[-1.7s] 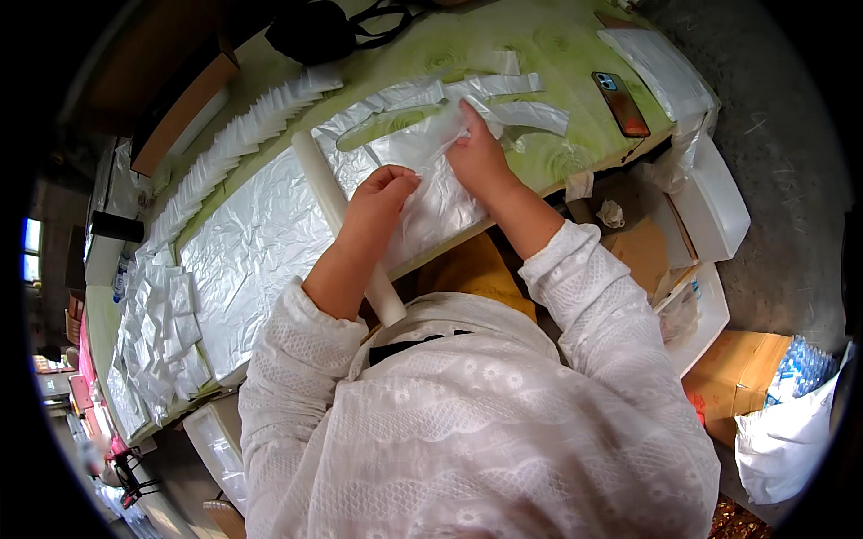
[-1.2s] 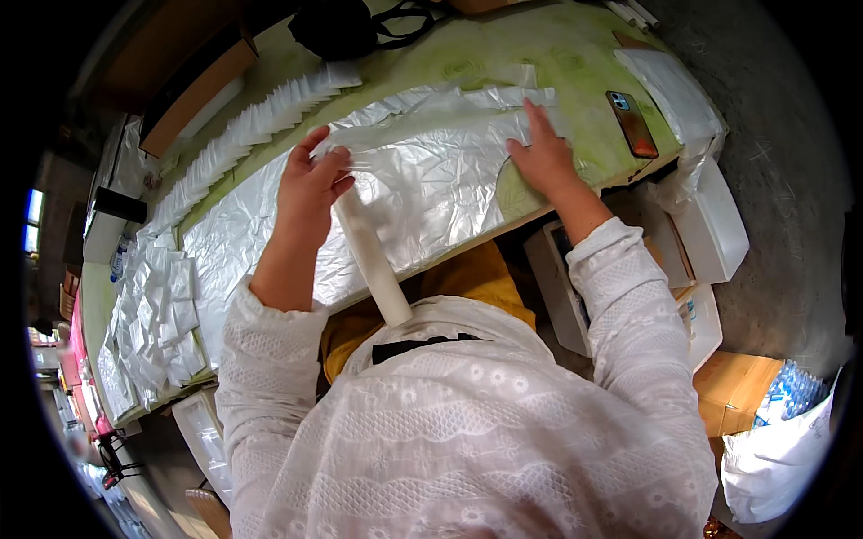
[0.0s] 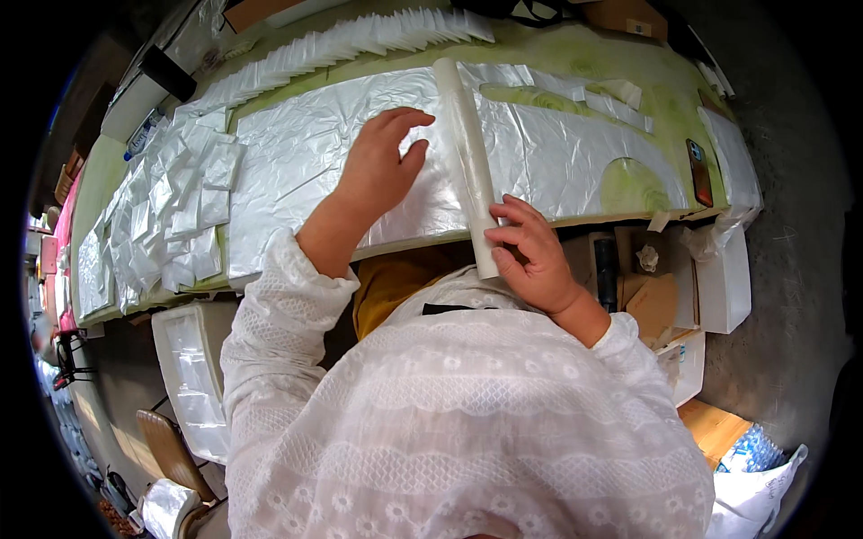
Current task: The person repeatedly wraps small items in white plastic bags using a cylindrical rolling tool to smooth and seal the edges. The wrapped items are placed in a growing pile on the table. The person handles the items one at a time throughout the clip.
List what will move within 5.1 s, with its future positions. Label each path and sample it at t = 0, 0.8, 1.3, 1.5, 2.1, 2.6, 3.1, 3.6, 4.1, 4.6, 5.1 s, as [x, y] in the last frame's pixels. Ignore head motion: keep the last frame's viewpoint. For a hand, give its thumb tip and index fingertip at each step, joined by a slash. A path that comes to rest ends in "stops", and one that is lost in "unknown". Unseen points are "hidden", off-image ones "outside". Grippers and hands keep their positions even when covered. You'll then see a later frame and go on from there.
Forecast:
white cylindrical rolling tube: [472, 164] [422, 169] [383, 172] [388, 173] [386, 175] [348, 187] [251, 199] [301, 205] [265, 197] [386, 174] [394, 174]
thin white plastic bag: [411, 155] [389, 154] [389, 150] [399, 153] [381, 163] [334, 166] [251, 181] [302, 182] [267, 176] [378, 151] [382, 147]
left hand: [419, 149]/[427, 116] [448, 174]/[446, 145] [388, 204]/[394, 163] [394, 207]/[398, 165] [387, 201]/[392, 161] [370, 202]/[368, 178] [277, 224]/[254, 186] [306, 231]/[288, 189] [278, 205]/[273, 163] [389, 153]/[369, 119] [378, 148]/[356, 123]
right hand: [498, 250]/[491, 235] [471, 187]/[461, 165] [489, 84]/[511, 78] [613, 88]/[636, 86] [445, 150]/[451, 98] [388, 243]/[370, 235] [430, 268]/[416, 264] [439, 265]/[428, 262] [441, 267]/[431, 261] [403, 269]/[408, 205] [430, 264]/[406, 216]

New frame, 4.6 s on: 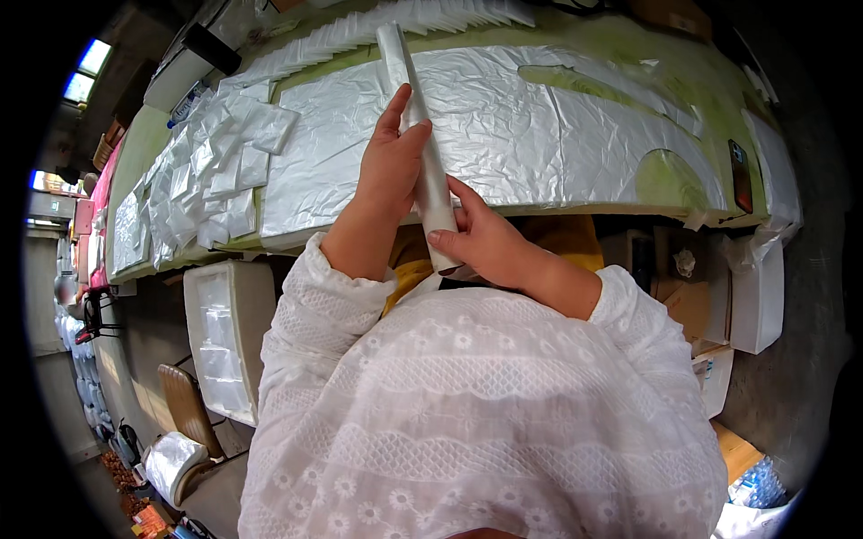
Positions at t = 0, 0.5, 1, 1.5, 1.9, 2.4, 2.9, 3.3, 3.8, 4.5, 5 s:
white cylindrical rolling tube: [422, 146] [429, 146] [440, 160] [554, 163] [476, 130] [520, 108] stops
thin white plastic bag: [415, 124] [419, 119] [395, 92] [406, 129] [411, 155] [425, 167] [441, 178] [451, 179] [449, 184] [441, 140] [441, 153]
left hand: [427, 126]/[410, 94] [415, 120]/[396, 97] [407, 88]/[376, 69] [408, 120]/[415, 108] [419, 170]/[427, 163] [436, 234]/[446, 224] [425, 234]/[438, 194] [433, 230]/[454, 196] [436, 220]/[436, 188] [435, 186]/[416, 146] [448, 179]/[436, 137]
right hand: [431, 238]/[443, 179] [456, 234]/[439, 188] [483, 255]/[472, 200] [616, 275]/[612, 231] [548, 178]/[545, 145] [481, 214]/[447, 173] [467, 219]/[448, 198] [479, 213]/[471, 202] [473, 211]/[456, 198] [454, 158]/[463, 159] [455, 153]/[464, 138]

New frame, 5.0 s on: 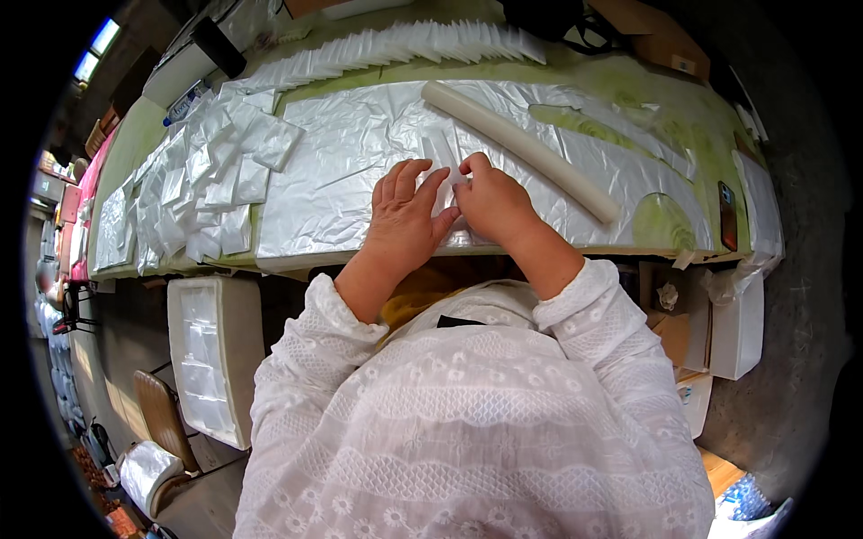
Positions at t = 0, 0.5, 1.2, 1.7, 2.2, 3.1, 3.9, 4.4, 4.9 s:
thin white plastic bag: [446, 186] [464, 223] [468, 206] [461, 189] [459, 182] [395, 257] [293, 137] [280, 143] [270, 138]
left hand: [452, 213]/[444, 170] [441, 269]/[466, 223] [442, 232]/[445, 218] [450, 207]/[442, 188] [471, 256]/[471, 208] [384, 265]/[385, 242] [285, 153]/[286, 117] [286, 161]/[278, 135] [277, 153]/[271, 131]
right hand: [460, 186]/[469, 172] [489, 262]/[490, 247] [490, 229]/[489, 223] [480, 199]/[491, 203] [481, 197]/[477, 166] [486, 248]/[484, 235] [493, 247]/[491, 232] stops

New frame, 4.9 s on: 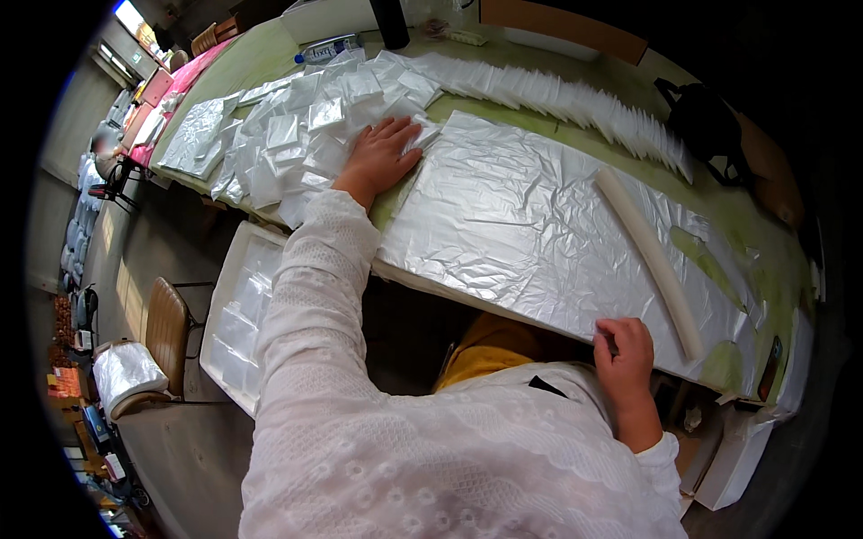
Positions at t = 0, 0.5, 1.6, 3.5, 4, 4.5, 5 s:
thin white plastic bag: [533, 222] [533, 222] [533, 222] [533, 222] [646, 286] [645, 286] [622, 269]
left hand: [415, 151]/[416, 125] [374, 202]/[366, 163] [325, 205]/[284, 183] [675, 362]/[686, 343] [675, 345]/[674, 333] [682, 335]/[675, 326] [661, 351]/[670, 330]
right hand: [599, 340]/[603, 327] [600, 338]/[603, 325] [670, 324]/[684, 299] [641, 388]/[643, 373] [664, 390]/[668, 379] [663, 393]/[667, 383] [703, 335]/[709, 322]

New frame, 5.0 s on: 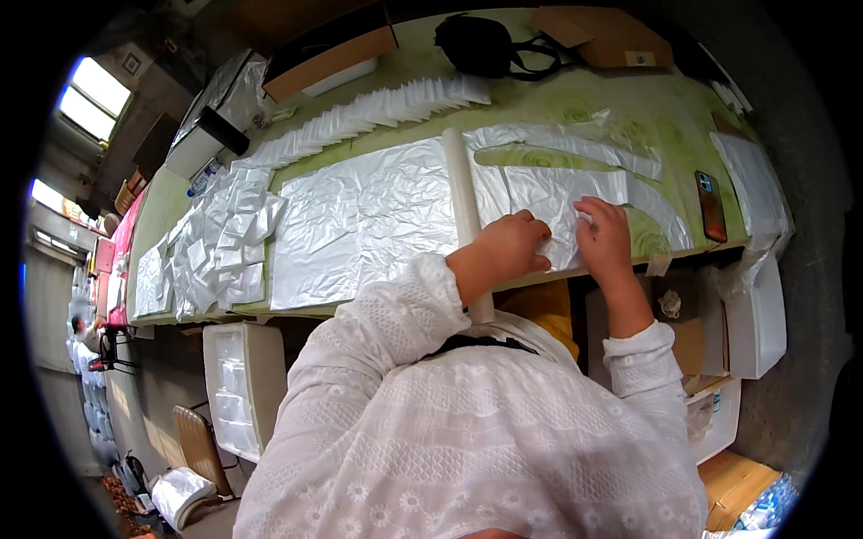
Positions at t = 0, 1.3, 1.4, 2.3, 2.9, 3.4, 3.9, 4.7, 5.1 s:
white cylindrical rolling tube: [467, 222] [467, 222] [467, 222] [441, 227] [413, 232] [390, 234] [296, 237] [400, 218] [435, 234]
thin white plastic bag: [452, 216] [414, 226] [403, 223] [396, 218] [384, 224] [363, 223] [293, 223] [391, 206] [405, 178]
left hand: [543, 261]/[544, 238] [365, 230]/[352, 201] [361, 220]/[344, 192] [438, 236]/[439, 221] [409, 249]/[408, 229] [396, 255]/[395, 245] [319, 256]/[296, 225] [384, 194]/[372, 179] [414, 171]/[389, 152]
right hand: [583, 222]/[580, 207] [534, 240]/[535, 217] [539, 238]/[539, 218] [446, 254]/[438, 236] [419, 187]/[423, 151] [402, 298]/[390, 290] [449, 302]/[436, 294] [418, 297]/[424, 261] [466, 329]/[466, 279]

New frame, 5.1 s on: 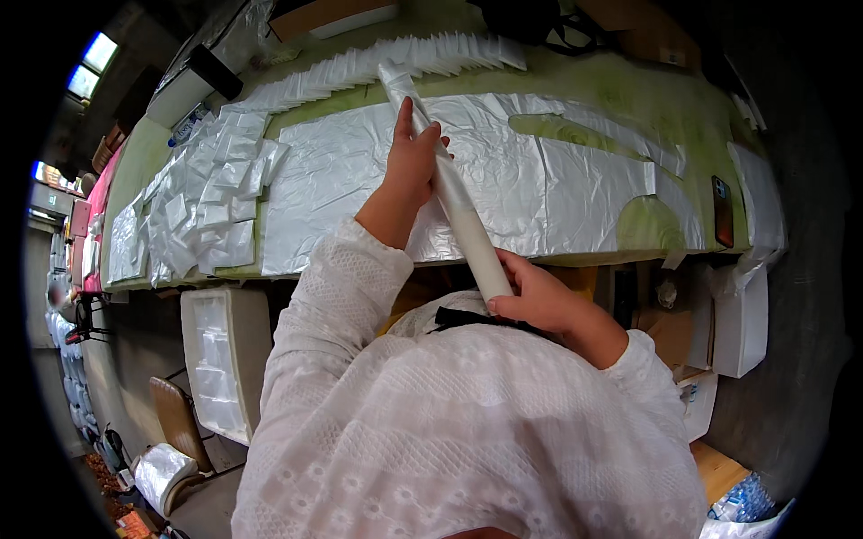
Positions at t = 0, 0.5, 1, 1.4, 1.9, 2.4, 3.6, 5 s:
white cylindrical rolling tube: [453, 199] [545, 244] [488, 184] [514, 157] [530, 148] stops
thin white plastic bag: [423, 135] [396, 156] [419, 207] [418, 210] [431, 218] [431, 225] [433, 214] [458, 229]
left hand: [438, 128]/[406, 104] [386, 146]/[396, 138] [425, 185]/[429, 180] [422, 241]/[432, 238] [435, 275]/[444, 267] [438, 298]/[449, 276] [421, 262]/[424, 227] [445, 285]/[469, 231]
right hand: [489, 306]/[485, 251] [615, 351]/[599, 311] [561, 255]/[565, 224] [577, 219]/[583, 192] [441, 197]/[428, 176] [464, 269]/[437, 251] [452, 241]/[445, 231] [483, 247]/[476, 229]

